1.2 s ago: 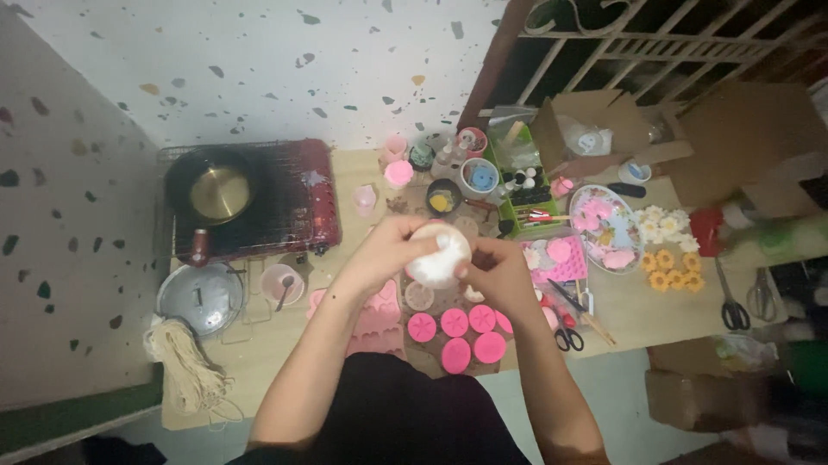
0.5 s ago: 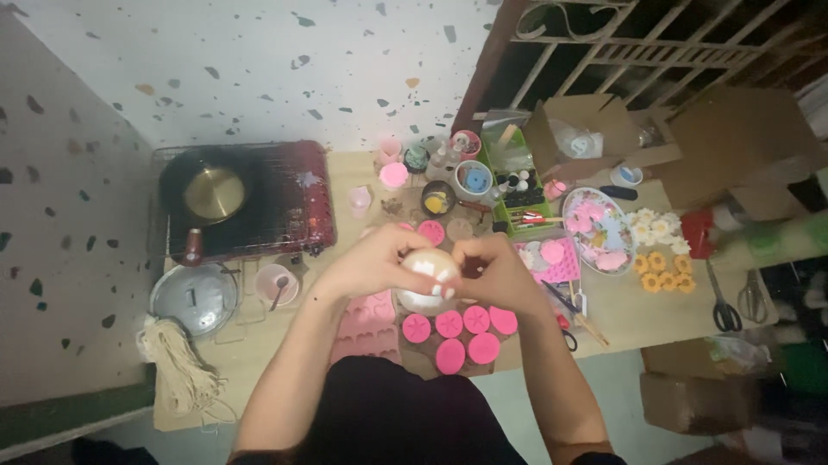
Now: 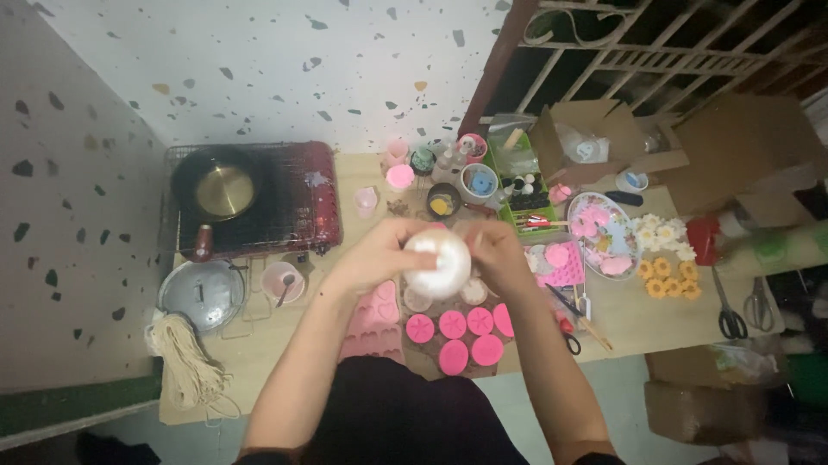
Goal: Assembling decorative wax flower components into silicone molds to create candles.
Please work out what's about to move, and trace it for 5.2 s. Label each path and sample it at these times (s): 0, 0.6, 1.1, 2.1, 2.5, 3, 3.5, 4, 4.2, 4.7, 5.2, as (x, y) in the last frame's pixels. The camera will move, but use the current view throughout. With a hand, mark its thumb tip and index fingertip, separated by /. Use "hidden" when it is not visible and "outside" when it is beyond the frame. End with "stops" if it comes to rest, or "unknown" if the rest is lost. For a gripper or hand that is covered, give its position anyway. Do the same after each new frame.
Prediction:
round translucent silicone mold with white wax flower: (436, 262) (426, 272) (431, 266) (430, 256) (434, 270) (432, 261) (436, 267) (417, 247) (432, 253) (433, 260) (452, 277)
left hand: (438, 278)/(446, 265) (431, 271)/(438, 252) (438, 274)/(442, 252) (433, 256)/(437, 241) (426, 265)/(441, 253) (428, 250)/(436, 244) (427, 256)/(444, 248) (417, 245)/(425, 234) (420, 237)/(432, 233) (412, 238)/(425, 242) (434, 249)/(448, 256)
right hand: (464, 242)/(458, 251) (446, 276)/(456, 280) (465, 272)/(451, 269) (449, 273)/(448, 266) (458, 283)/(445, 276) (452, 279)/(446, 269) (454, 292)/(447, 275) (444, 289)/(456, 235) (424, 285)/(462, 238) (418, 287)/(469, 234) (437, 297)/(475, 256)

